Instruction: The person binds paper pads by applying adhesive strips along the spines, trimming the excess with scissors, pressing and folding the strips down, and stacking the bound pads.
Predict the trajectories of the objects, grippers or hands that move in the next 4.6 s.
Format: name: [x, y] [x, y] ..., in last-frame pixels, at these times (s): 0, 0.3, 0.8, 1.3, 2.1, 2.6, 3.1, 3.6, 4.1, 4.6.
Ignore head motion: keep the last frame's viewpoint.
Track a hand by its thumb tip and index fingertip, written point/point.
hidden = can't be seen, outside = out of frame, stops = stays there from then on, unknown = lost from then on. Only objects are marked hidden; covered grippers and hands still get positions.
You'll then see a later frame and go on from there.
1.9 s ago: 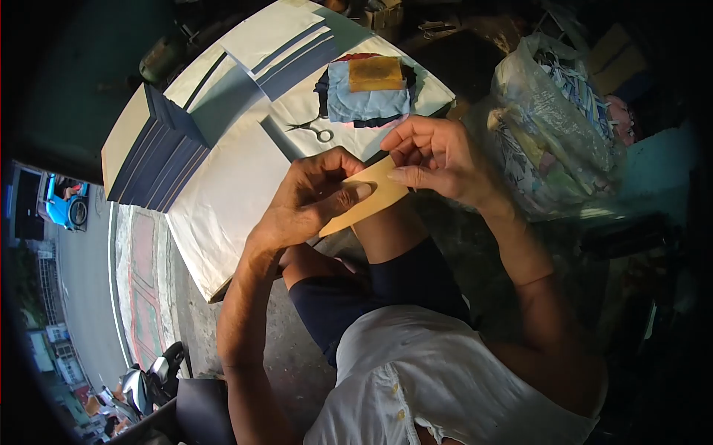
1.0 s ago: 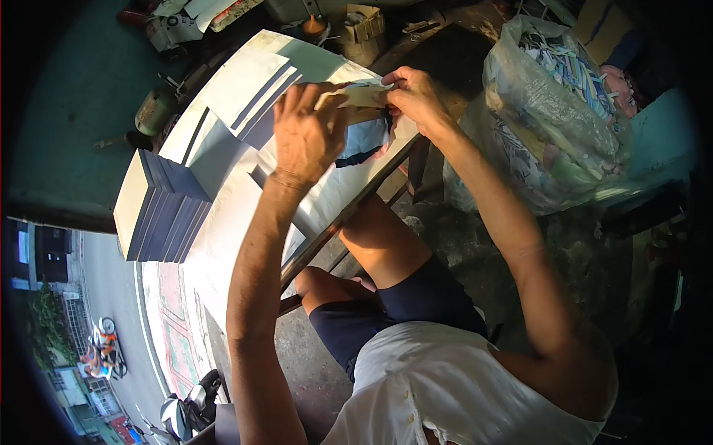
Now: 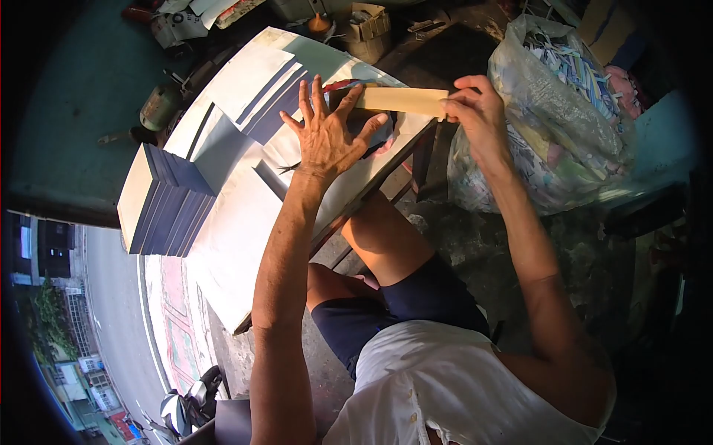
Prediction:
brown paper tape strip: [401, 100] [456, 110] [376, 58] [359, 97] [425, 91] [439, 80] [329, 225] [277, 322] [280, 280] [283, 273]
left hand: [385, 125]/[357, 89] [420, 123]/[390, 54] [369, 50]/[371, 43] [387, 136]/[332, 66] [377, 136]/[325, 74] [339, 132]/[320, 107] [291, 281]/[239, 209] [269, 316]/[267, 271] [250, 302]/[260, 302] [252, 295]/[261, 300]
right hand: [442, 104]/[453, 84] [484, 112]/[482, 88] [434, 108]/[425, 89] [389, 92]/[395, 97] [468, 104]/[474, 101] [496, 97]/[498, 94] [408, 233]/[399, 224] [265, 345]/[279, 311] [308, 254]/[319, 247] [306, 236]/[320, 239]

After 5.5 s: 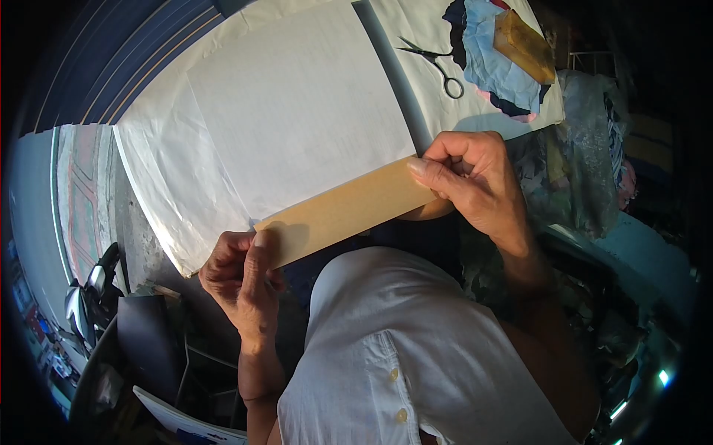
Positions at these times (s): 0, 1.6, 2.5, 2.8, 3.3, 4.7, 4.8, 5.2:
brown paper tape strip: [343, 210] [343, 210] [342, 208] [344, 205] [337, 218] [340, 200] [340, 201] [336, 196]
left hand: [256, 234]/[266, 247] [264, 229]/[271, 246] [263, 226]/[271, 245] [264, 223]/[269, 247] [290, 265]/[247, 254] [325, 201]/[294, 191] [296, 211]/[272, 203] [229, 153]/[192, 108]
right hand: [411, 162]/[424, 179] [412, 161]/[429, 181] [412, 160]/[427, 180] [410, 162]/[432, 179] [414, 223]/[421, 184] [388, 181]/[384, 164] [396, 183]/[402, 164] [456, 178]/[471, 151]

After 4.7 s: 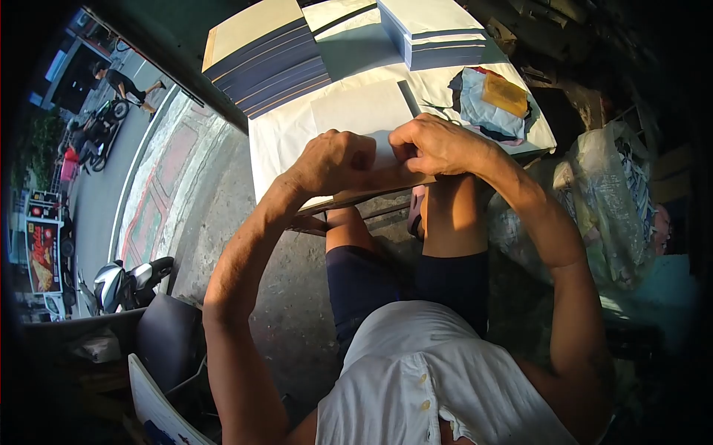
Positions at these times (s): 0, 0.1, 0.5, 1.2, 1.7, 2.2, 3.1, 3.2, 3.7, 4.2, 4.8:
brown paper tape strip: [384, 181] [384, 181] [382, 177] [438, 142] [434, 121] [375, 134] [384, 197] [384, 195] [385, 192] [386, 183] [381, 183]
white paper pad with cardboard back: [362, 120] [362, 120] [362, 120] [386, 169] [398, 163] [360, 93] [366, 145] [364, 144] [367, 141] [367, 137] [367, 135]
left hand: [375, 177]/[359, 169] [357, 183]/[344, 173] [330, 137]/[315, 113] [369, 194]/[329, 165] [414, 112]/[410, 79] [308, 138]/[319, 111] [354, 200]/[357, 185] [356, 200]/[356, 179] [354, 197]/[357, 173] [353, 197]/[348, 155] [338, 193]/[339, 161]
right hand: [412, 167]/[410, 158] [416, 168]/[420, 157] [456, 170]/[464, 154] [453, 185]/[457, 172] [463, 160]/[485, 139] [437, 122]/[430, 104] [424, 180]/[409, 174] [421, 181]/[410, 173] [415, 188]/[412, 172] [419, 177]/[407, 136] [431, 174]/[413, 129]

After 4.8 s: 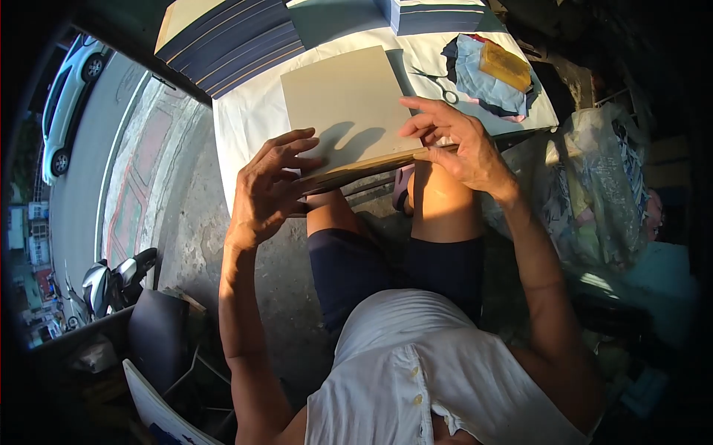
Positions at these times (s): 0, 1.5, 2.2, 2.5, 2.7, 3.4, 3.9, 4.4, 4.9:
brown paper tape strip: [365, 166] [369, 159] [362, 160] [368, 158] [346, 163] [371, 164] stops
small metal scissors: [437, 83] [437, 83] [437, 83] [437, 83] [437, 83] [437, 83] [430, 79] [453, 125] [466, 147]
left hand: [315, 180]/[315, 142] [308, 162]/[304, 147] [339, 198]/[337, 160] [319, 194]/[310, 170] [391, 182]/[397, 157] [353, 178]/[363, 163] [368, 151]/[370, 133] [401, 133]/[402, 98] [408, 157]/[408, 133]
right hand: [424, 153]/[403, 102] [415, 123]/[415, 111] [408, 179]/[392, 144] [430, 161]/[419, 134] [419, 157]/[413, 149] [391, 161]/[390, 156] [451, 96]/[443, 86] [465, 145]/[459, 126] [469, 157]/[470, 134]

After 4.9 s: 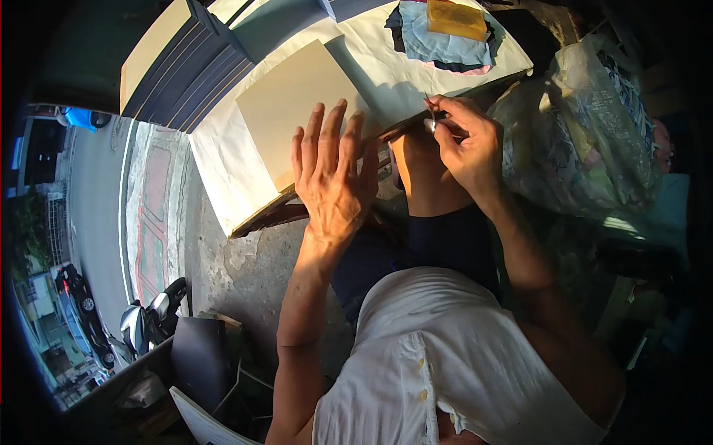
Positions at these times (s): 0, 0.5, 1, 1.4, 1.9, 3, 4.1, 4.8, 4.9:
brown paper tape strip: [317, 164] [317, 164] [317, 164] [317, 164] [317, 164] [317, 164] [310, 164] [165, 122] [146, 116]
white paper pad with cardboard back: [305, 111] [305, 111] [305, 111] [305, 111] [305, 111] [305, 111] [278, 111] [229, 153] [220, 142]
small metal scissors: [431, 115] [414, 134] [401, 147] [401, 146] [401, 144] [396, 134] [381, 70] stops
left hand: [368, 141]/[358, 118] [391, 143]/[367, 110] [380, 173]/[365, 128] [377, 171]/[365, 129] [377, 168]/[364, 129] [373, 167]/[363, 129] [328, 169]/[267, 133] [150, 174]/[153, 167] [148, 145]/[155, 144]
right hand: [437, 124]/[431, 100] [403, 156]/[418, 142] [412, 162]/[413, 158] [409, 161]/[412, 153] [407, 161]/[413, 156] [403, 153]/[409, 151] [360, 159]/[315, 125] [306, 149]/[289, 109] [295, 136]/[292, 125]

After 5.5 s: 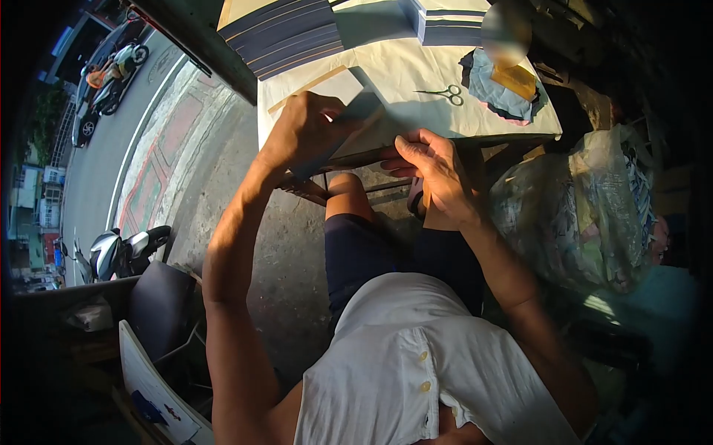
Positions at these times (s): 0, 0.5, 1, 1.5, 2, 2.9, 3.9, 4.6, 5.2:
brown paper tape strip: [310, 87] [313, 80] [305, 98] [237, 72] outside [223, 5] stops
white paper pad with cardboard back: [332, 120] [336, 129] [342, 137] [307, 63] outside outside stops
white paper pad with colored sheets: [455, 4] [455, 4] [455, 4] [455, 4] [455, 4] [455, 4] [424, 20] [359, 110] [361, 122]
left hand: [358, 125]/[346, 124] [345, 105]/[343, 114] [313, 117]/[287, 117] [244, 91]/[237, 63] [199, 6]/outside [219, 30]/[213, 23] [382, 9]/[388, 11] [398, 121]/[363, 119] [354, 102]/[355, 93]
right hand: [396, 141]/[391, 145] [376, 164]/[386, 145] [380, 151]/[399, 133] [392, 64]/[397, 19] outside outside [481, 30]/[461, 39] [395, 183]/[383, 126] [428, 163]/[419, 137]

